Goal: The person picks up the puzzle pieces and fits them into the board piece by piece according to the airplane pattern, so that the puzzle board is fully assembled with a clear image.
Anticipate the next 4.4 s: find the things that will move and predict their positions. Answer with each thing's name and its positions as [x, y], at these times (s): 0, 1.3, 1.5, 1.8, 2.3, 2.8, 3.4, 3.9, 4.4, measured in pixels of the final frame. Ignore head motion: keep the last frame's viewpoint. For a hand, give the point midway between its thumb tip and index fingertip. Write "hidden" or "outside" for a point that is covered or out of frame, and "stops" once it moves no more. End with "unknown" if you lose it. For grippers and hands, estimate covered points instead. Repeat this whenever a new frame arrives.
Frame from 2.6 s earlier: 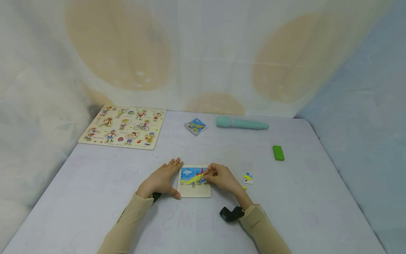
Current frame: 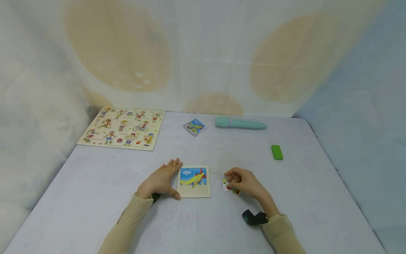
white puzzle piece with red airplane nose: [226, 186] [219, 178] [213, 177] [202, 177] [191, 182] [186, 187] stops
right hand: [228, 181] [221, 176] [214, 174] [204, 173] [193, 177] [188, 183] stops

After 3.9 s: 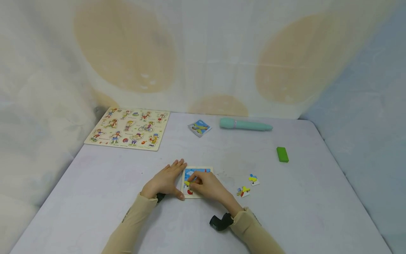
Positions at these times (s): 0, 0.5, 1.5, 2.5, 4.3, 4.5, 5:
yellow and red airplane puzzle piece: [244, 191] [244, 191] [244, 191] [244, 191] [243, 188] [242, 182] [236, 177]
right hand: [190, 185] [191, 182] [219, 174] [246, 177] [245, 186] [244, 181] [237, 175]

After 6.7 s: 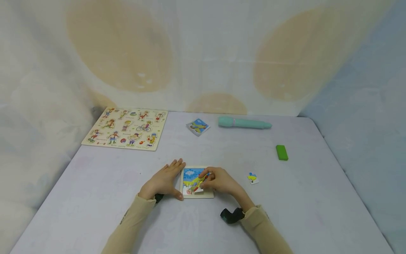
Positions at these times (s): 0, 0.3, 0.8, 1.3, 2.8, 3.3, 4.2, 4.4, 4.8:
right hand: [201, 183] [200, 184] [198, 186] [198, 185] [243, 163] [260, 161] [254, 176] stops

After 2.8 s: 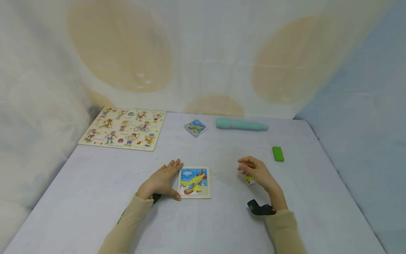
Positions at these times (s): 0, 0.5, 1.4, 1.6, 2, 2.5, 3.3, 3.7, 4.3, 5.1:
blue and white puzzle piece with yellow wingtip: [250, 181] [250, 181] [250, 181] [249, 180] [250, 176] [246, 172] [228, 167] [226, 169] [224, 171] [218, 173]
right hand: [240, 164] [256, 162] [251, 176] [250, 177] [250, 177] [246, 170] [227, 165] [226, 167] [223, 169] [219, 171]

